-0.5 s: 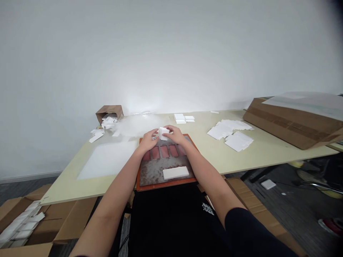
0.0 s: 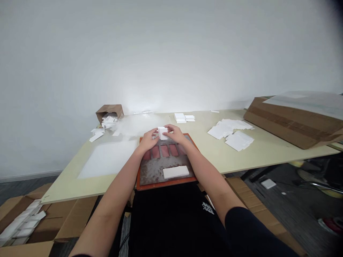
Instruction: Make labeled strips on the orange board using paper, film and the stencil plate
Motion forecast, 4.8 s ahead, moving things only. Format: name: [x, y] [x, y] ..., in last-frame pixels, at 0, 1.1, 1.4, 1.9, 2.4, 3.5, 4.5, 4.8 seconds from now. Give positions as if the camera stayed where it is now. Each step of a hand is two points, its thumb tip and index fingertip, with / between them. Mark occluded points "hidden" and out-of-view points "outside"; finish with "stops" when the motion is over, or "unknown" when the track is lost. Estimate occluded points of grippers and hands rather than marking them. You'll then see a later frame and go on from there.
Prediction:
stack of small white paper cards: [162, 133] [164, 133] [163, 133] [154, 134] [152, 136] [153, 135] [150, 134] [150, 134]
left hand: [161, 135]/[159, 130] [160, 135]/[159, 130] [160, 135]/[159, 129] [153, 134]/[152, 130] [152, 131]/[151, 129] [151, 130]/[151, 129] [148, 129]/[148, 128] [148, 129]/[148, 128]
right hand: [163, 134]/[163, 128] [163, 134]/[162, 128] [162, 134]/[161, 128] [154, 137]/[153, 127] [157, 135]/[154, 132] [158, 134]/[157, 134] [149, 147]/[150, 145] [149, 147]/[149, 146]

